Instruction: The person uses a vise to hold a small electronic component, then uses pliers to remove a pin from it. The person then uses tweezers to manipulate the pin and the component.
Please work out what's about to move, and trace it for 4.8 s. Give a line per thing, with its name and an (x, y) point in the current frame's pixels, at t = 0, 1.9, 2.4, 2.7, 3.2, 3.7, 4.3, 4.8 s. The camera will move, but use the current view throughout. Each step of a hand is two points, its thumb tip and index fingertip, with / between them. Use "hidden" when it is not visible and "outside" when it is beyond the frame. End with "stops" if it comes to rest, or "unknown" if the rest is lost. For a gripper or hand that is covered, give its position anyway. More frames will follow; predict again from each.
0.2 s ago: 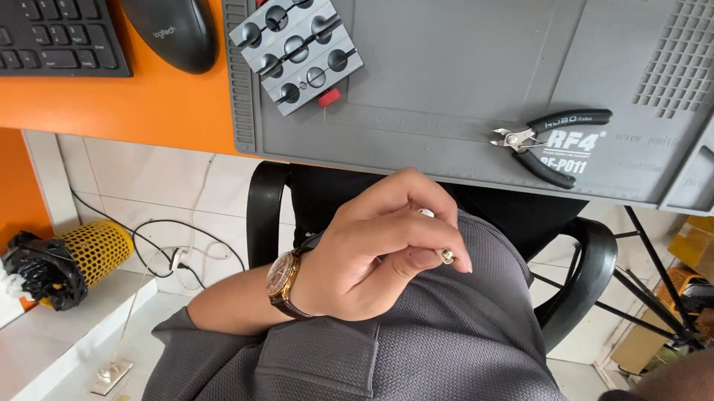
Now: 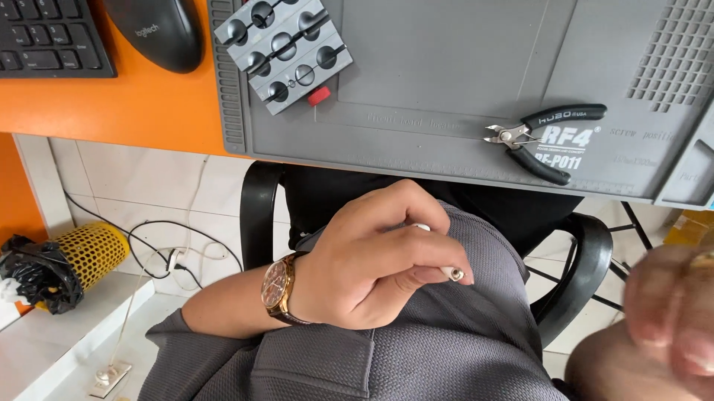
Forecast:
small white component with metal tip: (450, 272) (481, 340) (482, 334) (481, 318) (477, 306) (475, 300) (439, 278) (434, 288)
metal tweezers: hidden hidden hidden hidden (543, 361) (557, 363) (560, 298) (533, 286)
left hand: (438, 260)/(467, 267) (474, 324)/(477, 325) (472, 314)/(478, 321) (469, 300)/(477, 311) (470, 284)/(475, 309) (467, 278)/(472, 304) (433, 272)/(432, 290) (428, 283)/(423, 301)

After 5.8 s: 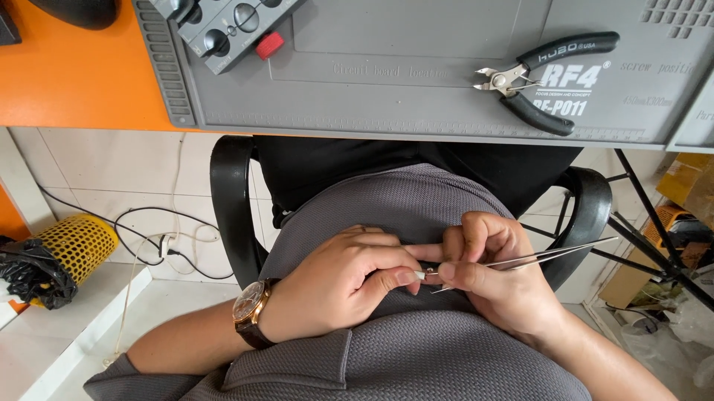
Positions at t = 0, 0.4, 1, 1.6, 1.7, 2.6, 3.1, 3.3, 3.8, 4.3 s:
small white component with metal tip: (421, 275) (422, 277) (422, 278) (422, 281) (422, 281) (422, 283) (421, 285) (421, 286) stops
left hand: (415, 273)/(413, 290) (416, 273)/(413, 293) (415, 276)/(416, 295) (415, 276)/(413, 296) (415, 278)/(414, 296) (414, 280)/(416, 298) (413, 284)/(414, 300) (413, 285)/(414, 301) (412, 287)/(412, 303) (411, 290)/(410, 305)
right hand: (439, 271)/(479, 266) (439, 274)/(480, 268) (440, 274)/(482, 268) (440, 276)/(481, 270) (442, 275)/(479, 270) (444, 277)/(481, 272) (447, 279)/(482, 273) (451, 279)/(481, 273) (450, 282)/(481, 275) (451, 285)/(483, 278)

